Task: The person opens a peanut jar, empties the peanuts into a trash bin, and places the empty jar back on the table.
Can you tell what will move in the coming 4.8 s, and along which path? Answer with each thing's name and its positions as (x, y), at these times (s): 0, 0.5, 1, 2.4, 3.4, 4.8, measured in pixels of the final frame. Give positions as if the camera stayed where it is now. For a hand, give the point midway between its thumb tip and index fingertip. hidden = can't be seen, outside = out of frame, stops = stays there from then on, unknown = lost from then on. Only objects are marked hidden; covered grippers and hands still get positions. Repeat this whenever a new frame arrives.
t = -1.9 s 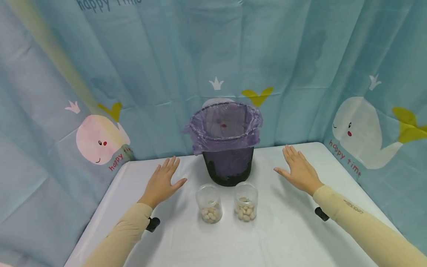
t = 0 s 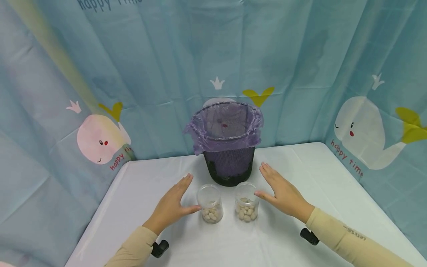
left hand: (191, 192) (193, 199) (194, 203) (199, 203) (206, 205) (209, 201)
right hand: (255, 182) (243, 189) (227, 192) (208, 194) (205, 194) (209, 192)

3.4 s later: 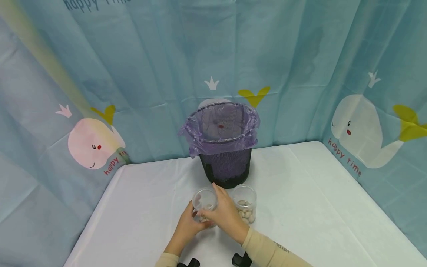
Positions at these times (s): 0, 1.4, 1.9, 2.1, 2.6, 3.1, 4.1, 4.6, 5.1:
clear plastic peanut jar: (206, 210) (209, 206) (213, 203) (217, 200) (223, 190) (224, 188) stops
clear plastic jar lid: (205, 200) (210, 195) (220, 193) (225, 190) (234, 181) (236, 180) (240, 181) stops
left hand: (203, 209) (206, 205) (211, 203) (213, 201) (218, 192) (219, 189) (223, 190) stops
right hand: (202, 198) (205, 196) (215, 194) (221, 192) (230, 182) (232, 180) (236, 181) stops

